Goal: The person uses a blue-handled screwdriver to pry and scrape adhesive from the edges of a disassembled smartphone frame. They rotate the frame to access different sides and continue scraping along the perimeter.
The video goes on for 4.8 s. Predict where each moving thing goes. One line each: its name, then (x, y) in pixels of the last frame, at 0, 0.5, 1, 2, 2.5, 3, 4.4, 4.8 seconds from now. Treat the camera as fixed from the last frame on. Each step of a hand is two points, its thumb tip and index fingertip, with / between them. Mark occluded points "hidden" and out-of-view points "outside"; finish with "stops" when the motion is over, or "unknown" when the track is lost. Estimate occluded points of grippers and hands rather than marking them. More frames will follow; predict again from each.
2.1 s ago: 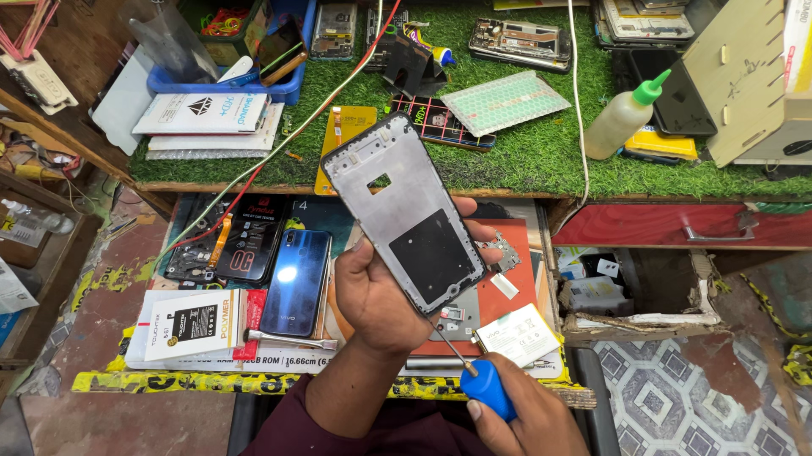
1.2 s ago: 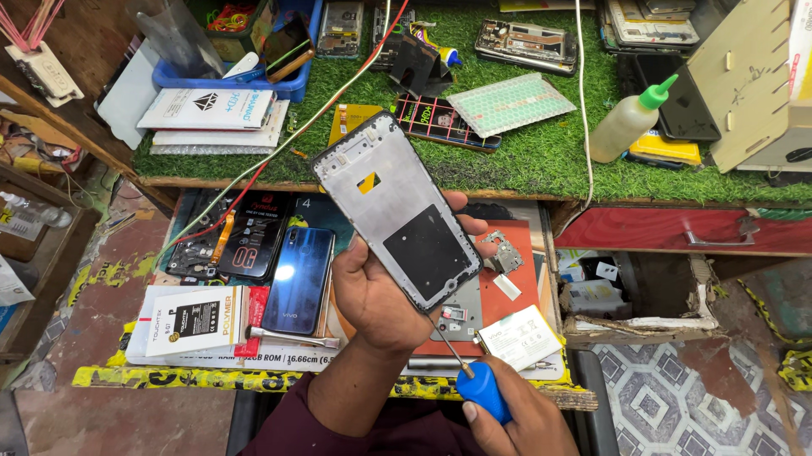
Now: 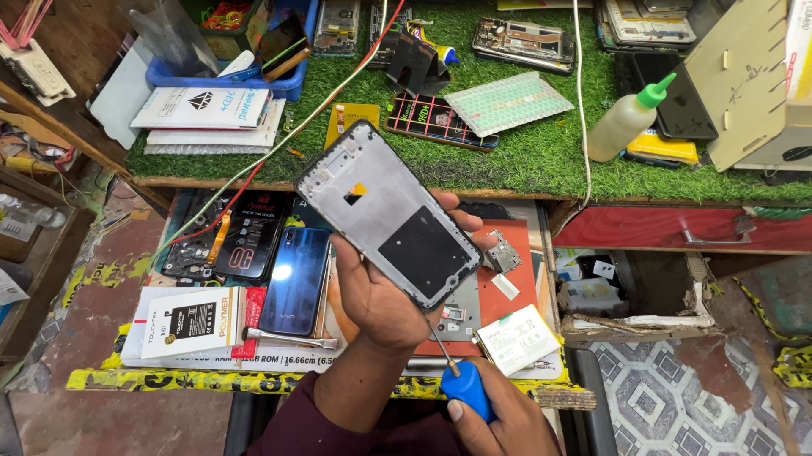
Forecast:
gray smartphone frame: (388, 215) (405, 228) (401, 228) (397, 229) (406, 233) (408, 234) (448, 245) (437, 248)
blue-handled screwdriver: (466, 389) (457, 382) (462, 384) (459, 384) (453, 382) (456, 384) (475, 374) (475, 375)
left hand: (325, 233)/(444, 205) (340, 254)/(462, 210) (339, 247)/(460, 220) (338, 259)/(451, 210) (355, 270)/(441, 207) (354, 267)/(461, 220) (381, 250)/(494, 229) (378, 251)/(449, 195)
right hand: (456, 405)/(465, 362) (449, 399)/(459, 355) (452, 401)/(466, 352) (449, 399)/(461, 355) (446, 399)/(455, 356) (447, 403)/(458, 357) (461, 389)/(478, 345) (462, 389)/(478, 345)

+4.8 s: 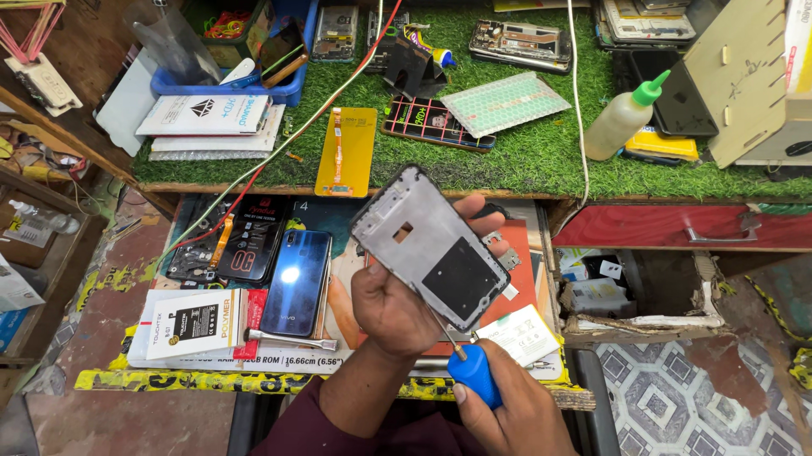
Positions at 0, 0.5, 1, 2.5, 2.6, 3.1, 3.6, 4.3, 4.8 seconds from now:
gray smartphone frame: (430, 247) (426, 245) (437, 274) (443, 278) (445, 279) (439, 275) (425, 269) (429, 270) (431, 286)
blue-handled screwdriver: (473, 374) (475, 381) (467, 384) (456, 384) (452, 382) (462, 388) (469, 394) (465, 392) (461, 395)
left hand: (372, 251)/(442, 195) (350, 229)/(378, 166) (348, 227)/(394, 228) (363, 257)/(395, 247) (367, 259)/(399, 249) (357, 256)/(390, 246) (341, 252)/(370, 240) (340, 253)/(371, 243) (334, 245)/(370, 250)
right hand: (460, 388)/(476, 345) (466, 396)/(475, 351) (459, 398)/(466, 353) (447, 400)/(455, 358) (444, 397)/(451, 361) (451, 404)/(463, 361) (458, 408)/(467, 362) (455, 409)/(465, 365) (450, 410)/(461, 367)

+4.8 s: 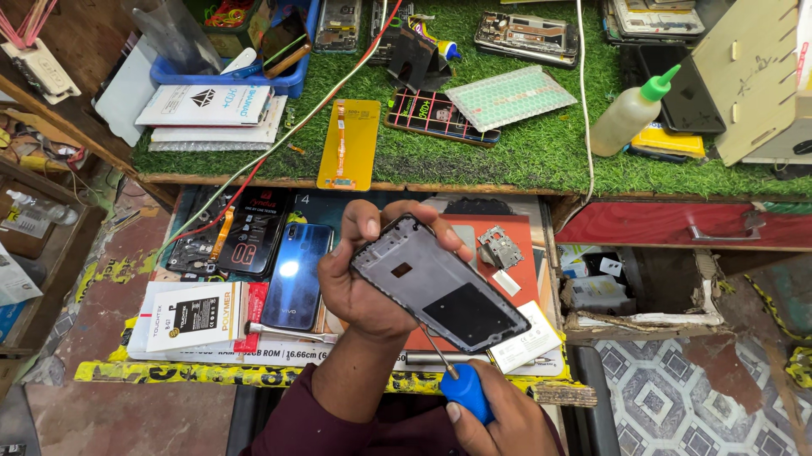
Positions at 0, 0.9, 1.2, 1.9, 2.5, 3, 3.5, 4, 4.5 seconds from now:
gray smartphone frame: (439, 282) (443, 294) (444, 295) (439, 279) (437, 266) (430, 262) (414, 256) (431, 266) (448, 273)
blue-handled screwdriver: (464, 391) (468, 392) (466, 391) (473, 391) (458, 385) (462, 385) (471, 387) (457, 387) (434, 387)
left hand: (339, 239)/(377, 244) (350, 243)/(387, 252) (350, 244)/(387, 253) (342, 240)/(380, 241) (350, 251)/(377, 236) (341, 258)/(367, 241) (322, 258)/(351, 236) (348, 259)/(376, 239) (378, 265)/(408, 242)
right hand: (454, 406)/(465, 363) (460, 407)/(467, 359) (457, 407)/(465, 364) (464, 409)/(473, 363) (451, 404)/(462, 365) (455, 402)/(464, 365) (466, 402)/(477, 363) (451, 402)/(460, 363) (428, 407)/(425, 370)

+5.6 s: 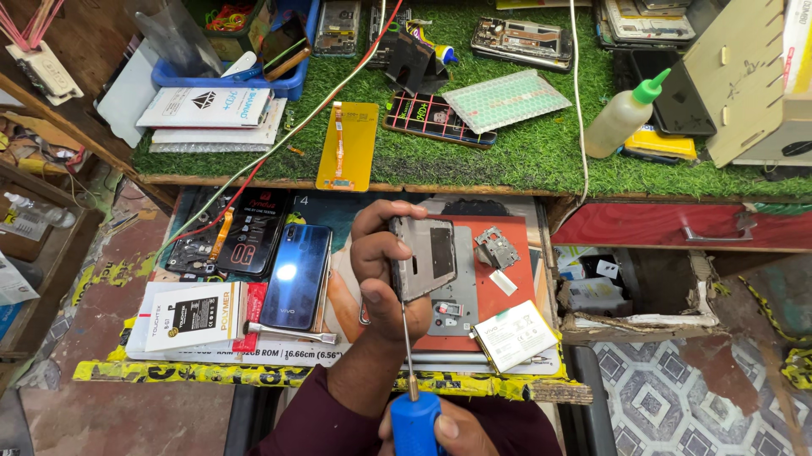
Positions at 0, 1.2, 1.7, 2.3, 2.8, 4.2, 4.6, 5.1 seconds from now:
gray smartphone frame: (424, 256) (458, 255) (449, 242) (453, 244) (459, 248) (458, 233) (456, 232) (478, 257)
blue-handled screwdriver: (415, 418) (525, 336) (483, 396) (478, 396) (477, 392) (454, 392) (443, 385) (461, 381)
left hand: (367, 285)/(403, 248) (371, 247)/(422, 215) (377, 226)/(410, 233) (385, 229)/(417, 241) (392, 234)/(422, 245) (379, 243)/(418, 250) (380, 247)/(416, 253) (396, 240)/(435, 261)
right hand: (442, 414)/(389, 424) (531, 320)/(513, 293) (478, 408)/(486, 367) (471, 408)/(484, 365) (471, 403)/(482, 361) (450, 401)/(447, 365) (439, 397)/(437, 360) (453, 396)/(463, 357)

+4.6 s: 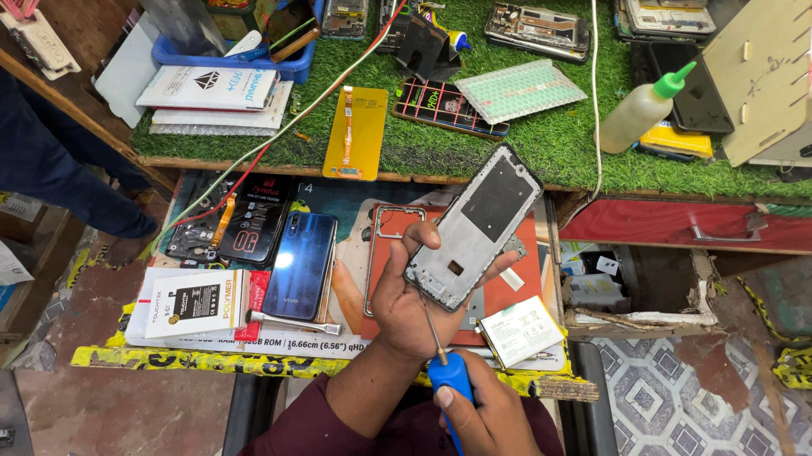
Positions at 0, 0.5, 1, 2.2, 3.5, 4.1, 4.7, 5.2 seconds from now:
gray smartphone frame: (473, 227) (494, 253) (486, 234) (465, 223) (509, 268) (488, 240) (465, 225) (469, 223)
blue-handled screwdriver: (449, 380) (466, 377) (455, 385) (455, 392) (484, 382) (467, 386) (457, 387) (459, 381)
left hand: (394, 239)/(432, 247) (409, 233)/(450, 255) (404, 251)/(448, 261) (376, 253)/(430, 256) (408, 234)/(458, 265) (396, 241)/(444, 255) (373, 240)/(421, 250) (375, 237)/(425, 249)
right hand: (445, 392)/(443, 355) (459, 391)/(470, 353) (445, 397)/(443, 359) (445, 402)/(435, 370) (461, 396)/(467, 357) (453, 401)/(455, 362) (448, 403)/(452, 365) (447, 403)/(450, 368)

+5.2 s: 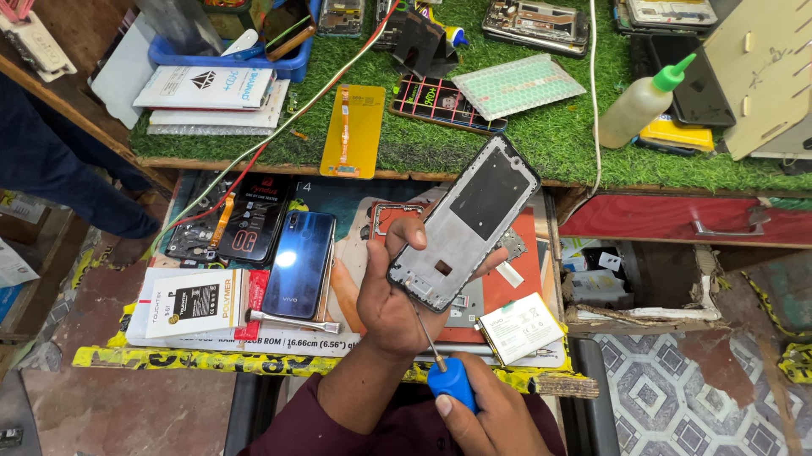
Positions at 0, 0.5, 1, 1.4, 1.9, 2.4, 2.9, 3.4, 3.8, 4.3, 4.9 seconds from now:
gray smartphone frame: (464, 222) (450, 210) (447, 214) (366, 199) (411, 224) (435, 285) (465, 323) (468, 331) (466, 331) (467, 326) (468, 322)
blue-handled screwdriver: (450, 383) (463, 391) (476, 371) (453, 354) (458, 351) (458, 351) (458, 351) hidden hidden hidden hidden
small razor blade: (510, 274) (510, 274) (510, 274) (510, 274) (510, 274) (493, 276) (454, 246) (430, 264) (419, 265) (408, 276) (414, 278)
left hand: (369, 236)/(419, 248) (349, 230)/(401, 236) (350, 229)/(389, 230) (303, 246)/(349, 153) (368, 265)/(398, 188) (387, 226)/(466, 223) (427, 260)/(478, 238) (417, 273)/(465, 260) (417, 276)/(463, 260) (417, 281)/(467, 266) (418, 284)/(470, 271)
right hand: (445, 402)/(448, 366) (456, 406)/(460, 369) (462, 398)/(477, 341) (452, 374)/(445, 324) (510, 278)/(527, 264) (507, 283)/(519, 281) (485, 272)/(488, 253) (461, 289)/(467, 281) (456, 291)/(464, 284) (452, 301)/(461, 292) (458, 298)/(466, 294)

